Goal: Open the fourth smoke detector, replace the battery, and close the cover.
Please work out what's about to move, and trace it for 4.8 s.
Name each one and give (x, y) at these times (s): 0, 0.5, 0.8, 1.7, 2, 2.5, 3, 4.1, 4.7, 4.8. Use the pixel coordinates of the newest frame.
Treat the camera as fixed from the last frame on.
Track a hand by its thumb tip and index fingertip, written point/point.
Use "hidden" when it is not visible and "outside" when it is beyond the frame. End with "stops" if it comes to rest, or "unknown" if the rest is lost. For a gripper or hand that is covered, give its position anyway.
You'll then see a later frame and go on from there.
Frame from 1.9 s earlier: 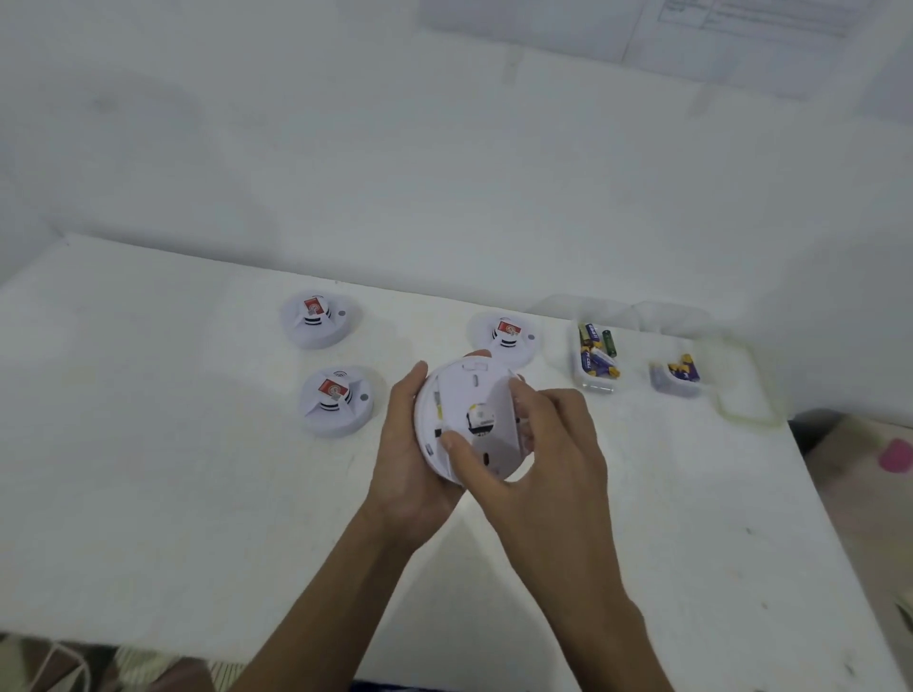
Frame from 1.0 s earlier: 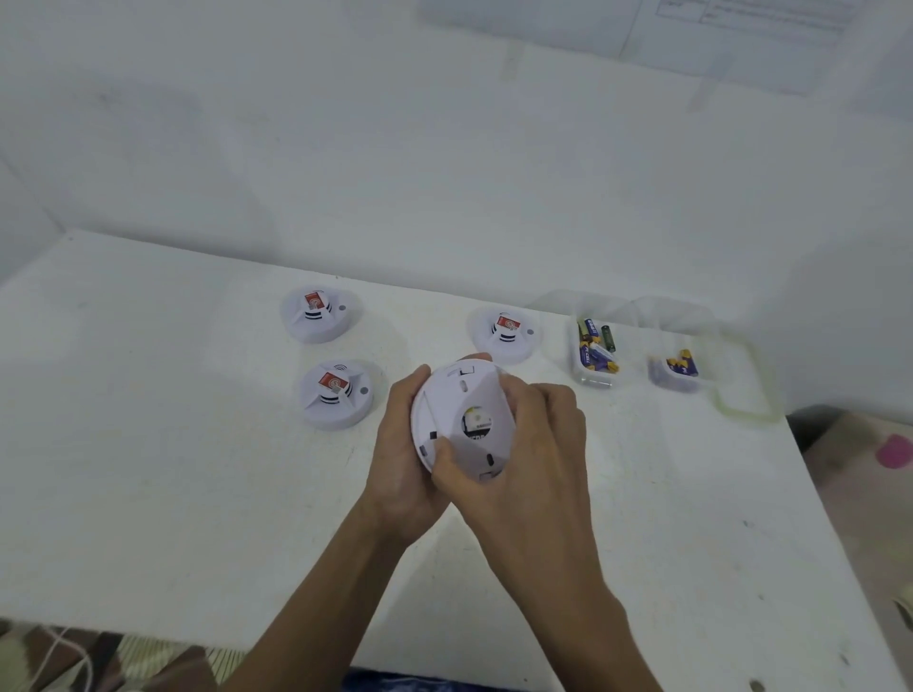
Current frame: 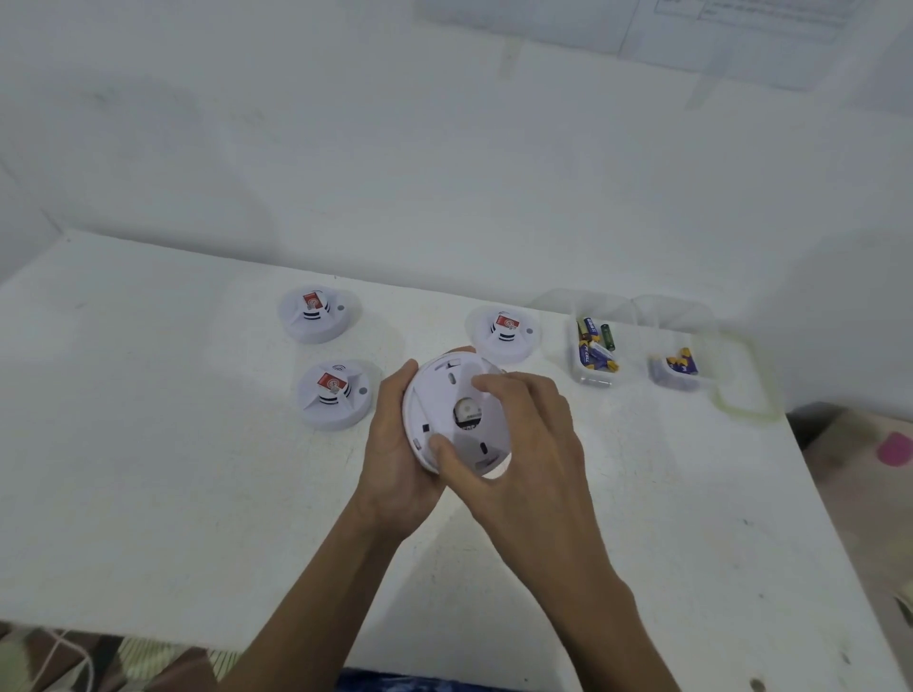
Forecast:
round white smoke detector: (452, 412) (444, 406) (429, 402) (434, 405) (440, 409) (445, 418) (445, 423) (426, 393) stops
white oblong cover plate: (468, 414) (540, 394) (540, 450) (534, 503) stops
black Eveready battery: hidden (450, 417) (435, 413) (440, 418) (438, 426) (449, 432) (461, 437) hidden (499, 423) (499, 424)
black Eveready battery: hidden (453, 436) (438, 432) (442, 436) (439, 444) (439, 456) (437, 454) (434, 427) stops
left hand: (411, 371)/(470, 369) (403, 362)/(460, 349) (387, 363)/(445, 350) (395, 364)/(453, 353) (402, 369)/(457, 359) (413, 373)/(470, 371) (417, 373)/(459, 383) (379, 358)/(436, 338) stops
right hand: (437, 434)/(477, 375) (540, 395)/(521, 378) (545, 440)/(536, 445) (528, 435)/(529, 426) (461, 427)/(457, 412) (442, 432)/(431, 434) (444, 438)/(431, 439) (457, 418)/(470, 420) (442, 409)/(461, 412) (445, 408)/(466, 413)

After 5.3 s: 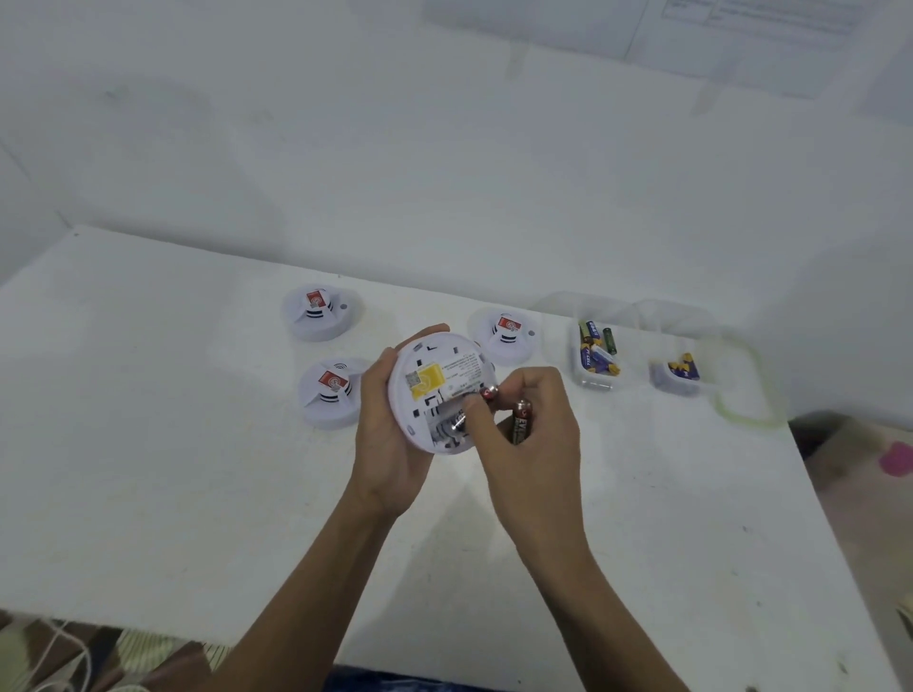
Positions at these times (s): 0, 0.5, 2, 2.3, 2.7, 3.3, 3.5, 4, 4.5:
round white smoke detector: (442, 392) (547, 404) (602, 396) (590, 396) (572, 398) (569, 400) (570, 402) (559, 405) (523, 406)
black Eveready battery: (521, 419) (670, 396) hidden hidden hidden hidden hidden hidden hidden
black Eveready battery: (472, 410) (692, 375) hidden hidden hidden hidden hidden hidden hidden
blue and yellow battery: hidden hidden hidden hidden hidden (624, 304) (628, 324) hidden hidden
left hand: (399, 350)/(445, 333) (509, 366)/(561, 353) (579, 360)/(599, 346) (555, 357)/(587, 345) (529, 370)/(581, 350) (527, 373)/(577, 355) (541, 358)/(559, 355) (511, 377)/(567, 356) (483, 372)/(535, 356)
right hand: (469, 398)/(495, 397) (671, 375)/(676, 366) (655, 324)/(644, 318) (620, 361)/(634, 359) (613, 358)/(620, 351) (633, 307)/(642, 305) (633, 315)/(644, 313) (594, 367)/(593, 370) (618, 329)/(617, 321)

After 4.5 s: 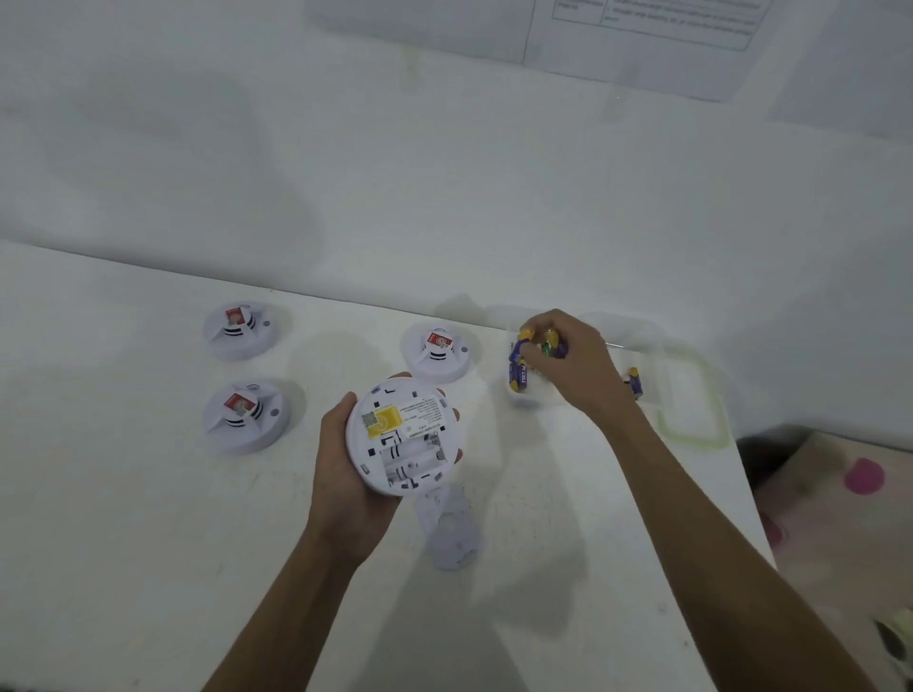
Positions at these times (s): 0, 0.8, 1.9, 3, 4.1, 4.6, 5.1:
round white smoke detector: (404, 437) (311, 440) (305, 439) (304, 429) (283, 419) (286, 432) (283, 437)
white oblong cover plate: (448, 526) (448, 526) (448, 526) (448, 526) (448, 526) (448, 526) (440, 507)
blue and yellow battery: hidden (355, 475) (356, 459) (300, 458) (289, 450) (298, 462) (292, 469)
blue and yellow battery: (524, 341) (310, 456) (303, 452) (312, 441) (292, 431) (295, 444) (289, 451)
left hand: (360, 400)/(420, 381) (255, 406)/(324, 390) (250, 400)/(311, 379) (244, 403)/(298, 383) (232, 393)/(281, 374) (237, 398)/(301, 374) (235, 404)/(304, 380)
right hand: (529, 348)/(527, 340) (305, 467)/(303, 451) (279, 468)/(328, 451) (303, 447)/(336, 428) (287, 456)/(319, 428) (413, 495)/(452, 476) (429, 498)/(432, 508)

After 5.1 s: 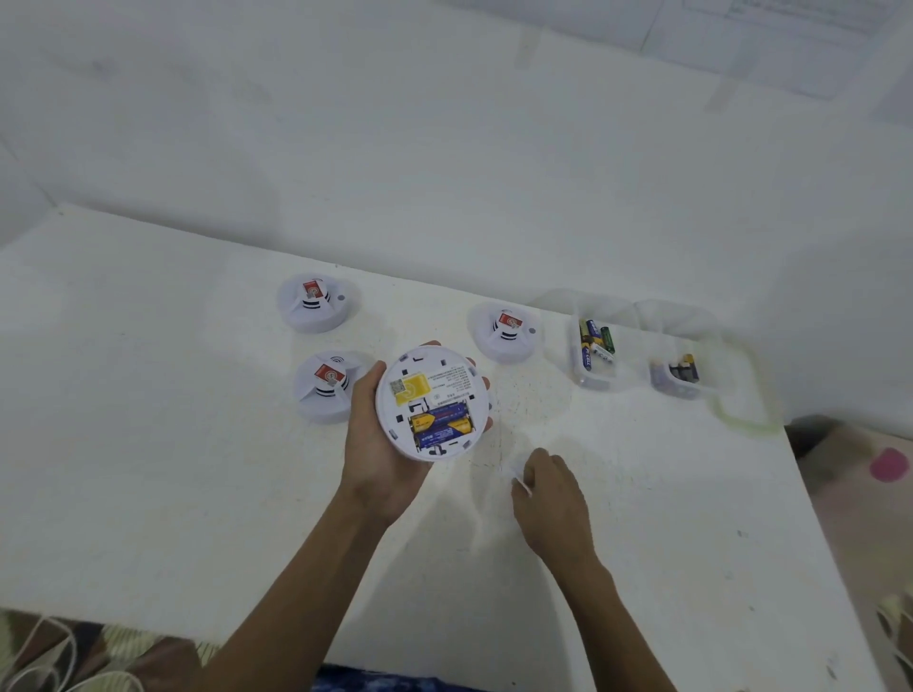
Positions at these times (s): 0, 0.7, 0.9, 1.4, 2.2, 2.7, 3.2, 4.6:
round white smoke detector: (432, 402) (434, 410) (437, 413) (436, 413) (438, 410) (471, 411) stops
white oblong cover plate: (522, 478) (465, 413) (448, 410) (448, 411) (454, 408) hidden hidden hidden
left hand: (397, 369)/(442, 350) (386, 376)/(440, 357) (390, 386)/(441, 373) (391, 382)/(442, 370) (416, 374)/(450, 366) (425, 380)/(440, 356) stops
right hand: (518, 468)/(525, 477) (426, 418)/(464, 377) (413, 408)/(444, 372) (414, 422)/(440, 383) (434, 436)/(447, 383) (516, 413)/(505, 385) (515, 415)/(506, 392) (510, 417)/(506, 397)

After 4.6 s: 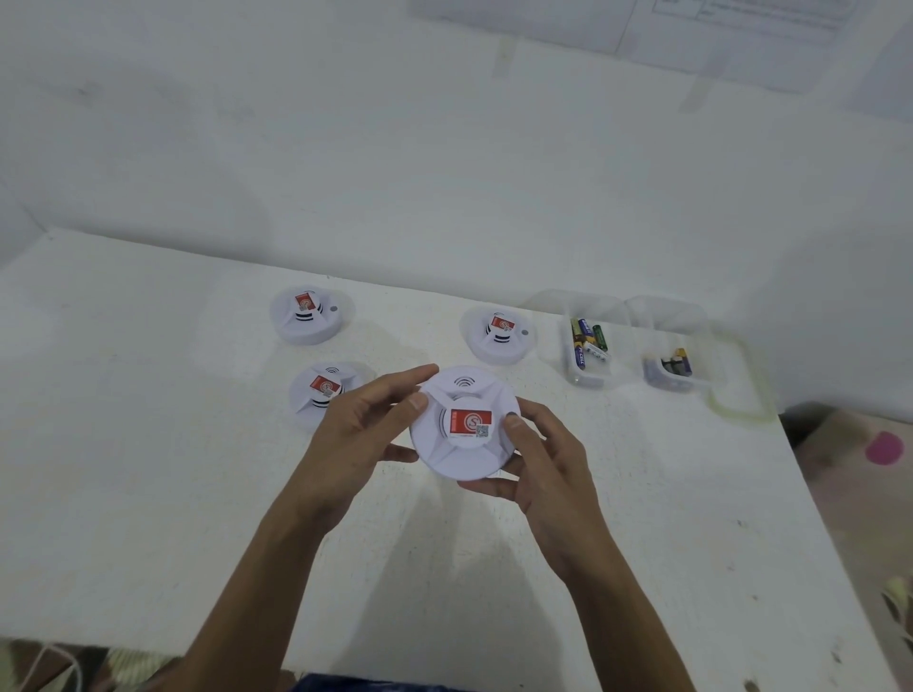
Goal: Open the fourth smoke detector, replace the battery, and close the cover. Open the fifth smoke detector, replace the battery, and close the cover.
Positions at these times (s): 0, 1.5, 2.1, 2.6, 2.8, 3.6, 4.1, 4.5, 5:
round white smoke detector: (465, 422) (418, 315) stops
round white smoke detector: (307, 314) (307, 314) (307, 314) (306, 305) (316, 294) (428, 424) (444, 439) (436, 443) (437, 444)
white oblong cover plate: hidden hidden hidden hidden hidden (438, 422) (457, 440) (450, 447) (451, 448)
left hand: (419, 393)/(434, 367) (388, 319)/(394, 304) (287, 290)/(293, 281) (292, 295)/(298, 297) (312, 279)/(300, 271) (388, 380)/(446, 372) (404, 403)/(457, 384) (421, 410)/(442, 382) (418, 413)/(443, 389)
right hand: (505, 419)/(500, 400) (413, 343)/(438, 340) (368, 296)/(372, 286) (339, 324)/(330, 326) (357, 309)/(345, 291) (431, 432)/(454, 400) (404, 462)/(480, 389) (402, 479)/(462, 388) (408, 469)/(470, 396)

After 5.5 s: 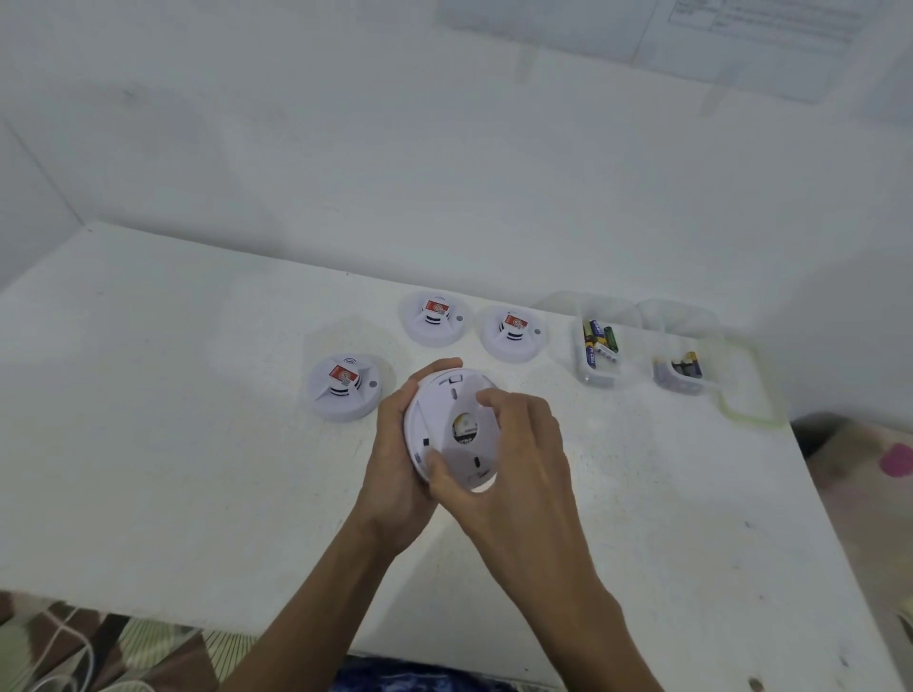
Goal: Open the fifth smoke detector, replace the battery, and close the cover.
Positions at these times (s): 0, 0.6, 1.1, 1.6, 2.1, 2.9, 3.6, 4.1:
round white smoke detector: (454, 427) (453, 422) (457, 417) (459, 437) (438, 410) (438, 414) (440, 421) (442, 426)
white oblong cover plate: (465, 428) (471, 425) (468, 416) (466, 387) (540, 426) (528, 496) (529, 523) (529, 523)
black Eveready battery: hidden hidden hidden hidden (441, 423) (441, 427) (451, 438) (455, 440)
left hand: (436, 391)/(457, 372) (433, 396)/(452, 372) (433, 379)/(454, 364) (448, 399)/(456, 373) (402, 376)/(447, 360) (402, 375)/(461, 360) (407, 377)/(463, 373) (413, 380)/(463, 390)
right hand: (424, 454)/(476, 387) (433, 450)/(487, 396) (434, 443)/(482, 389) (435, 414)/(482, 362) (551, 424)/(540, 416) (542, 480)/(550, 478) (433, 439)/(423, 433) (437, 441)/(427, 440)

